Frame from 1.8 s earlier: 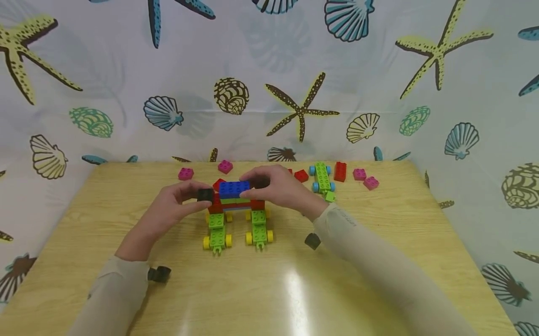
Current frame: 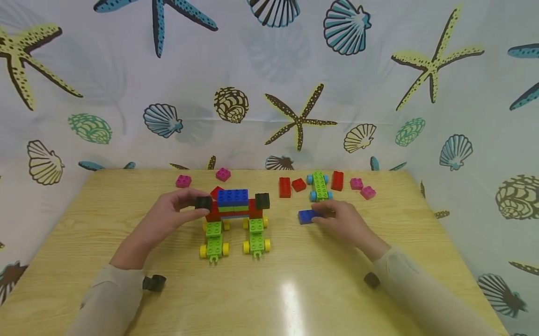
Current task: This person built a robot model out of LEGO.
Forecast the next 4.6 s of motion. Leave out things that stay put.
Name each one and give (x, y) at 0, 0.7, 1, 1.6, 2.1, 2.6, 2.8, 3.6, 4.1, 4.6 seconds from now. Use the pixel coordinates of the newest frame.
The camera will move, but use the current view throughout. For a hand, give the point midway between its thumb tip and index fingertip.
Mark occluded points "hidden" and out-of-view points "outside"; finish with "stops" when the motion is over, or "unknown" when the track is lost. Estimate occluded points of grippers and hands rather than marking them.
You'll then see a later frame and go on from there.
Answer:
blue 2x4 LEGO brick: (309, 217) (309, 218) (308, 220) (307, 221) (307, 221) (307, 203) (304, 198) (272, 185) (257, 183) (239, 186)
right hand: (295, 208) (297, 216) (297, 214) (294, 215) (294, 218) (295, 202) (292, 196) (263, 185) (250, 183) (234, 185)

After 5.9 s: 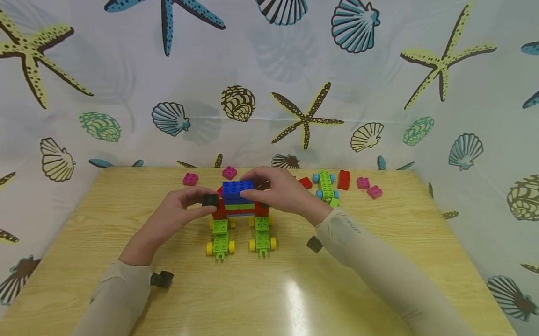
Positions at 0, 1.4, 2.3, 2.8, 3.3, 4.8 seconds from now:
right hand: (231, 186) (221, 187) (235, 184) (283, 182) (313, 189) (315, 199)

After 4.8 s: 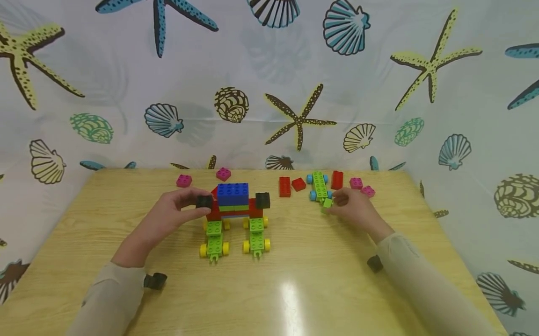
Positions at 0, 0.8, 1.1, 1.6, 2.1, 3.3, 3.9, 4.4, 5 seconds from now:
left hand: (203, 199) (204, 199) (205, 198) (205, 199) (209, 192) (214, 188) stops
right hand: (309, 199) (323, 191) (325, 187) (321, 180) (321, 179) (316, 180) (316, 180) (315, 181) (324, 177)

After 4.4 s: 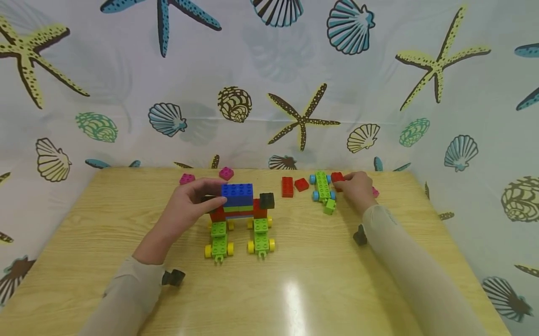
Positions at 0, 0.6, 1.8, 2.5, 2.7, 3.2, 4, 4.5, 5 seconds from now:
wheeled LEGO robot model: (238, 219) (242, 219) (271, 220) (277, 220) stops
blue 2x4 LEGO brick: (237, 190) (241, 190) (272, 192) stops
red 2x4 LEGO brick: (338, 179) (344, 177) (311, 177) (297, 182) (296, 183) (296, 185) stops
left hand: (216, 188) (220, 188) (249, 190) (257, 190) stops
right hand: (318, 181) (327, 178) (294, 176) (282, 178) (281, 179) (280, 181) (279, 184) (275, 185) (266, 187)

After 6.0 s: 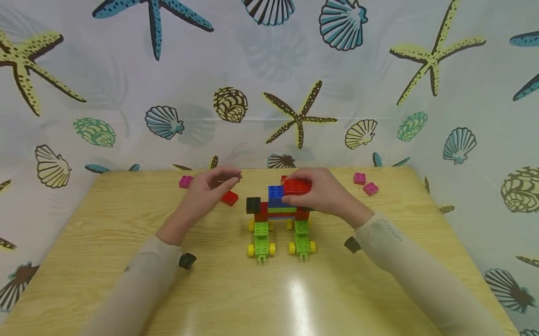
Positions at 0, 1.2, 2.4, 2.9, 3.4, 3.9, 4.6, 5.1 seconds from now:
red 2x4 LEGO brick: (228, 198) (229, 196) (233, 184) (256, 182) (274, 188) stops
left hand: (229, 176) (218, 192) (220, 183) (237, 181) (253, 186) (256, 186) stops

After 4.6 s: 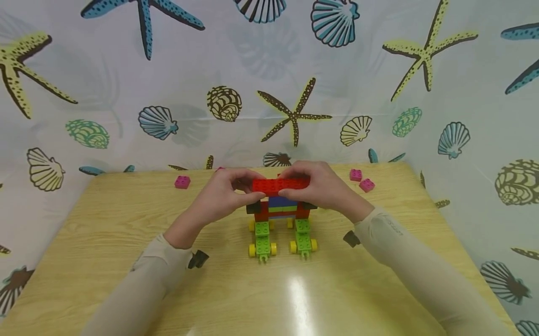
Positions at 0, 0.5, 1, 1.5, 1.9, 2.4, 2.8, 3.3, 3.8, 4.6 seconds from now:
wheeled LEGO robot model: (282, 218) (282, 218) (282, 217) (282, 219) (282, 218) (276, 217) (261, 217) (243, 215) (224, 209) (216, 207)
blue 2x4 LEGO brick: (279, 199) (279, 199) (282, 199) (283, 199) (282, 199) (276, 200) (261, 199) (242, 196) (220, 191) (211, 189)
red 2x4 LEGO brick: (295, 186) (294, 186) (299, 185) (300, 187) (299, 186) (293, 187) (276, 186) (258, 184) (234, 178) (225, 175)
red 2x4 LEGO brick: (267, 187) (267, 188) (268, 188) (268, 188) (267, 187) (261, 188) (245, 188) (225, 186) (203, 181) (194, 178)
left hand: (252, 187) (252, 188) (255, 186) (260, 187) (260, 187) (254, 188) (238, 187) (221, 185) (202, 179) (193, 177)
right hand: (265, 185) (265, 186) (275, 183) (277, 186) (277, 186) (282, 178) (291, 168) (278, 172) (271, 177) (269, 184)

